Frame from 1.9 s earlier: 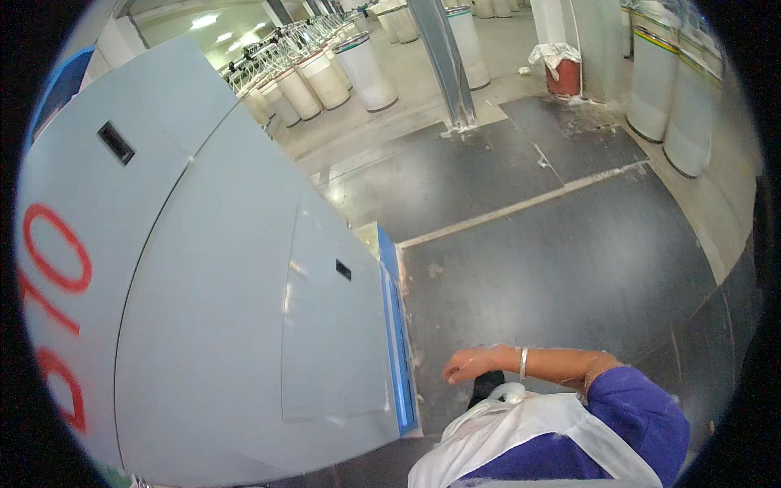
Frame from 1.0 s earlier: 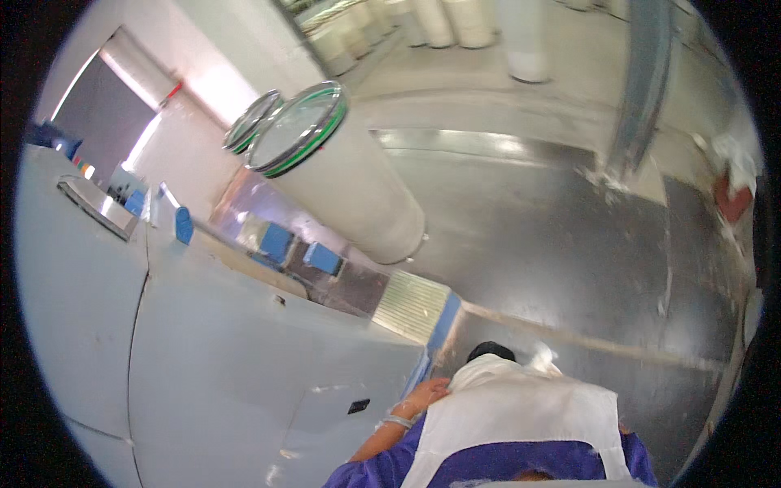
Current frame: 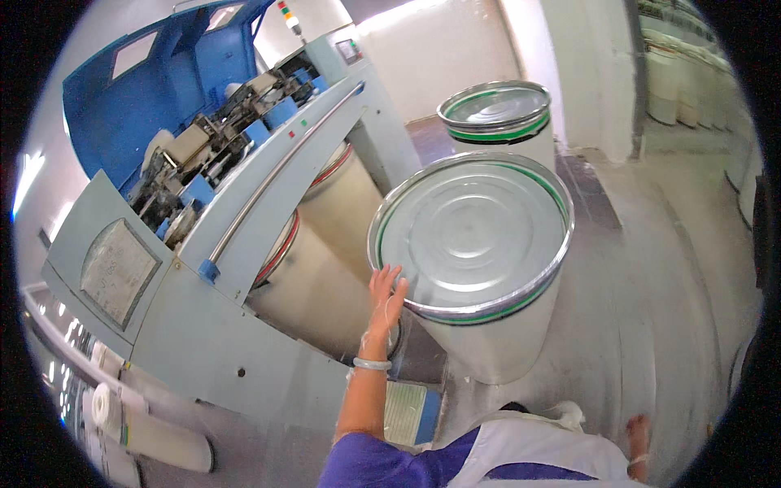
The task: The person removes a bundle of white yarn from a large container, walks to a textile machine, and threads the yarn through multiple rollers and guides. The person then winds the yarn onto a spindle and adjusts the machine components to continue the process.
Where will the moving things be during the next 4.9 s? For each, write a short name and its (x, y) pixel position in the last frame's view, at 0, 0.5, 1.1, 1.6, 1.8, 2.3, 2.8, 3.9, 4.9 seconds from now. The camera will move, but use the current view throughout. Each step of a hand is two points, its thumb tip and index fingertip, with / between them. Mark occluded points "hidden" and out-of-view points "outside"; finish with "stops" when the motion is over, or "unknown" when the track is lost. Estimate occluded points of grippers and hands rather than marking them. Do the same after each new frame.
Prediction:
white sliver can with green-banded rim: (473, 259) (454, 265) (455, 295) (448, 218) (435, 212) (435, 212) hidden hidden hidden
white sliver can with green and black bands: (498, 122) (498, 122) (501, 137) (514, 149) (518, 146) (536, 116) (536, 116) (536, 116) hidden
left hand: (407, 285)/(395, 268) (376, 271)/(355, 261) (440, 369)/(413, 380) (379, 224)/(350, 231) (324, 169)/(308, 172) (270, 158)/(272, 175) (267, 162)/(275, 179) (294, 166)/(294, 177) (272, 91)/(265, 79)
right hand: (631, 415)/(630, 417) (526, 148)/(523, 135) (511, 109)/(518, 109) (526, 82)/(535, 87) (492, 76)/(498, 78) (376, 95)/(370, 94) (343, 97)/(349, 102) (352, 104)/(357, 105) (280, 76)/(278, 75)

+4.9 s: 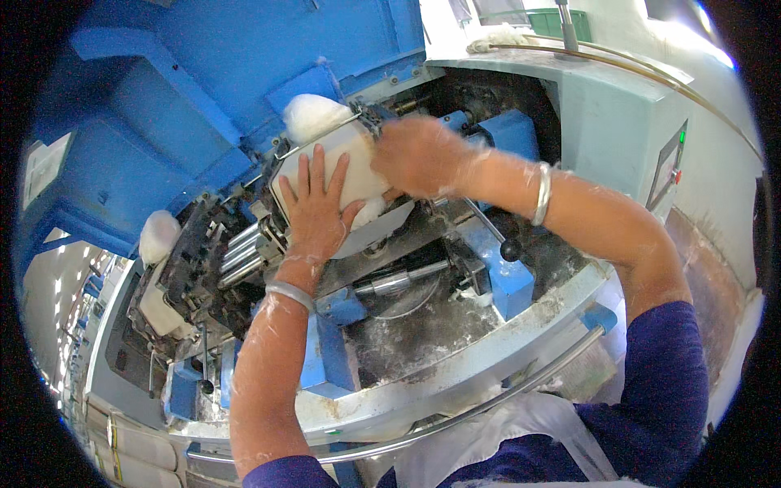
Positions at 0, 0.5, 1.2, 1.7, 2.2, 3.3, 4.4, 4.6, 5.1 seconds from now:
beige hinged roller cover: (336, 171) (327, 130) (304, 102) (301, 96) (296, 99) stops
large white cotton wad: (369, 211) (369, 211) (369, 211) (369, 211) (325, 197) (426, 345) (427, 359) (422, 356) (397, 358)
left hand: (359, 203)/(347, 154) (326, 157)/(326, 109) (290, 78)/(285, 44) (287, 71)/(281, 46) (272, 93)/(247, 53) (417, 351)/(414, 333) (430, 371)/(417, 348) (425, 359)/(407, 345) (404, 362)/(394, 346)
right hand: (389, 175)/(387, 164) (329, 24)/(339, 29) (322, 48)/(313, 35) (329, 26)/(335, 29) (327, 202)/(321, 186) (339, 169)/(342, 157) (406, 202)/(405, 196) (383, 200)/(393, 191) (373, 338)/(367, 335)

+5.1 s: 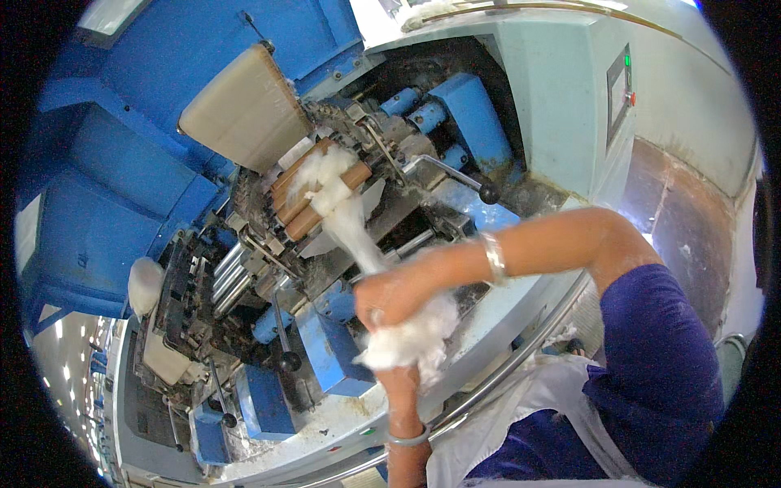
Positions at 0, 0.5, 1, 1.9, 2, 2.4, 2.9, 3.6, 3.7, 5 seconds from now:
large white cotton wad: (409, 338) (566, 306) (548, 361) hidden hidden hidden hidden hidden hidden hidden
loose white cotton clump: (347, 222) (347, 222) (347, 222) (347, 222) (347, 222) (347, 222) (347, 222) (347, 222) (347, 222) (370, 248)
flat metal guide plate: (342, 226) (342, 226) (342, 226) (343, 227) (344, 227) (349, 229) (365, 310) (393, 325) (391, 327) (421, 317)
small round metal funnel: hidden hidden hidden hidden hidden hidden (394, 271) (438, 284) (446, 287) hidden
left hand: (416, 341)/(402, 328) (485, 372)/(482, 340) (320, 253)/(299, 242) (292, 245)/(305, 233) (293, 247)/(307, 234) (295, 234)/(305, 216) (296, 300)/(310, 293) (321, 318)/(334, 319) (334, 314)/(333, 316) (341, 245)/(328, 238)
right hand: (379, 322)/(372, 322) (571, 304)/(546, 289) (556, 366)/(547, 360) (414, 243)/(403, 210) (386, 227)/(383, 190) (384, 218)/(393, 197) (394, 268)/(388, 256) (419, 269)/(405, 236) (451, 292)/(441, 274) (372, 261)/(367, 253)

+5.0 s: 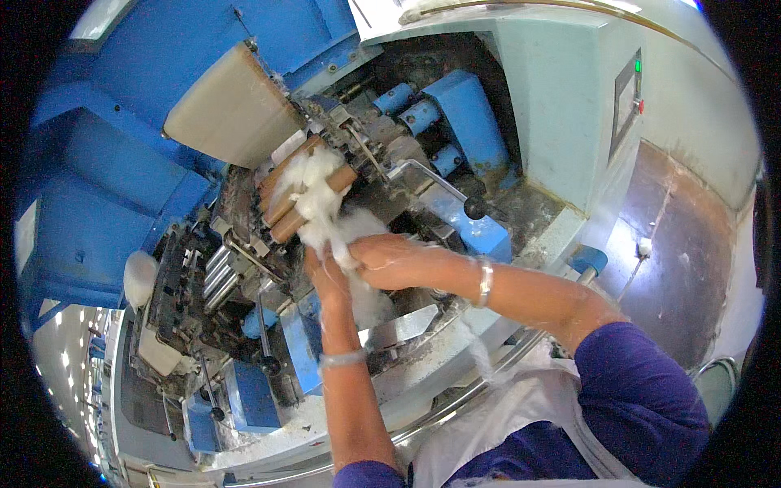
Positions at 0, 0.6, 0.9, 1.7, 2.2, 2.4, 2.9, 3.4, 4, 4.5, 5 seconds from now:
loose white cotton clump: (356, 250) (366, 283) (367, 303) (593, 334) (512, 343) (562, 346) (510, 334) (454, 340) (534, 357) hidden hidden
flat metal guide plate: (398, 329) (398, 329) (398, 329) (398, 326) (369, 336) (369, 336) (403, 334) (392, 345) (405, 327) (394, 332) (394, 332)
white cotton sliver strand: hidden hidden hidden (350, 278) (350, 278) (350, 278) (350, 278) (350, 278) (350, 278) (350, 278) (322, 228)
left hand: (329, 244)/(316, 236) (364, 282)/(341, 276) (355, 283)/(327, 272) (394, 320)/(378, 310) (444, 316)/(445, 305) (535, 343)/(540, 323) (395, 361)/(375, 332) (399, 364)/(379, 343) (400, 350)/(377, 328) (378, 295)/(342, 289) (307, 211)/(319, 221)
right hand: (357, 265)/(353, 255) (315, 218)/(314, 223) (395, 298)/(396, 286) (601, 325)/(595, 318) (549, 372)/(540, 358) (568, 365)/(555, 347) (535, 340)/(494, 298) (466, 347)/(449, 340) (556, 360)/(542, 348) (533, 376)/(518, 372) (550, 364)/(534, 365)

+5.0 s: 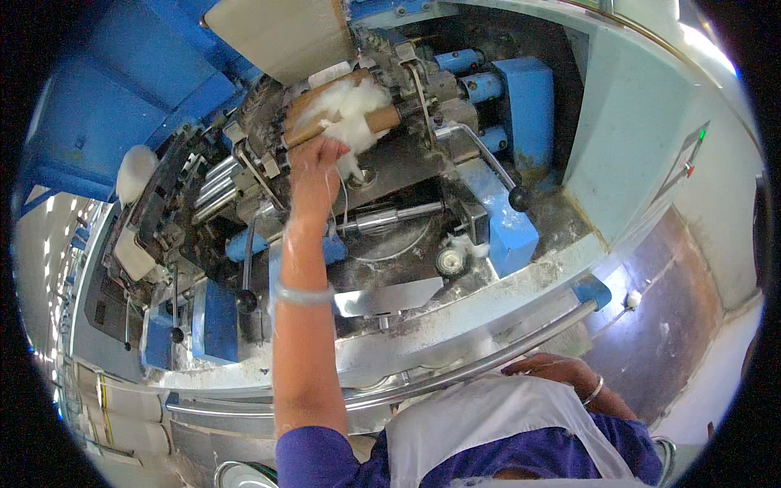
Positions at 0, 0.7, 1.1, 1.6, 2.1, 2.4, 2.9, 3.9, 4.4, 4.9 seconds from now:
white cotton sliver strand: (345, 165) (301, 163) (305, 159) (313, 154) (396, 237) (467, 299) (571, 326) hidden hidden hidden
metal lever with black ball knob: (248, 265) (248, 265) (248, 265) (248, 265) (248, 265) (248, 265) (248, 265) (244, 254) (214, 186) (217, 158)
metal lever with black ball knob: (491, 160) (491, 160) (491, 160) (491, 160) (491, 160) (491, 160) (491, 160) (491, 160) (482, 146) (485, 158)
left hand: (334, 142)/(343, 157) (264, 144)/(286, 139) (281, 139)/(302, 137) (276, 147)/(292, 135) (331, 165)/(345, 175) (351, 180)/(345, 169) (507, 384)/(525, 355) (206, 259)/(239, 291) (154, 131)/(181, 155) (187, 95)/(207, 121)
right hand: (520, 378)/(505, 373) (429, 287)/(413, 251) (377, 217)/(391, 199) (361, 217)/(372, 203) (417, 285)/(426, 286) (562, 402)/(574, 389) (594, 353)/(572, 359) (499, 216)/(497, 193) (486, 219)/(509, 214) (292, 132)/(283, 115)

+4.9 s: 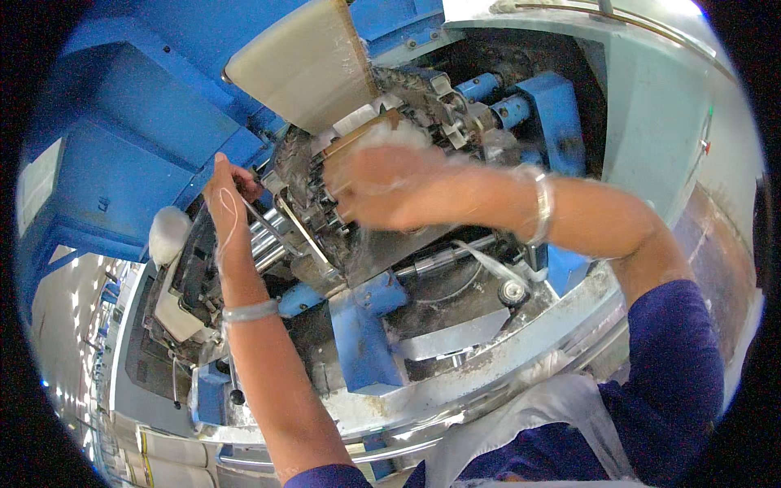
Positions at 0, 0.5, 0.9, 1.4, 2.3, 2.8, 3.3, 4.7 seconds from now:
metal lever with black ball knob: (260, 217) (262, 254) (256, 222) (329, 323) stops
dark metal roller pressure arm: (297, 183) (297, 183) (297, 183) (297, 183) (243, 109) (253, 121) (249, 114) (249, 113)
dark metal roller pressure arm: (425, 104) (425, 104) (425, 104) (425, 102) (425, 99) (434, 102) (375, 32) (439, 106)
left hand: (218, 155)/(243, 180) (204, 215)/(230, 226) (218, 151)/(234, 181) (269, 238)/(327, 247) (183, 78)/(182, 65) (196, 93)/(201, 74) (178, 84)/(181, 64) (190, 77)/(193, 62)
right hand: (345, 186)/(331, 170) (444, 318)/(409, 298) (335, 266)/(320, 242) (446, 127)/(428, 91) (427, 82)/(421, 73) (441, 75)/(422, 55) outside (400, 117)/(388, 105)

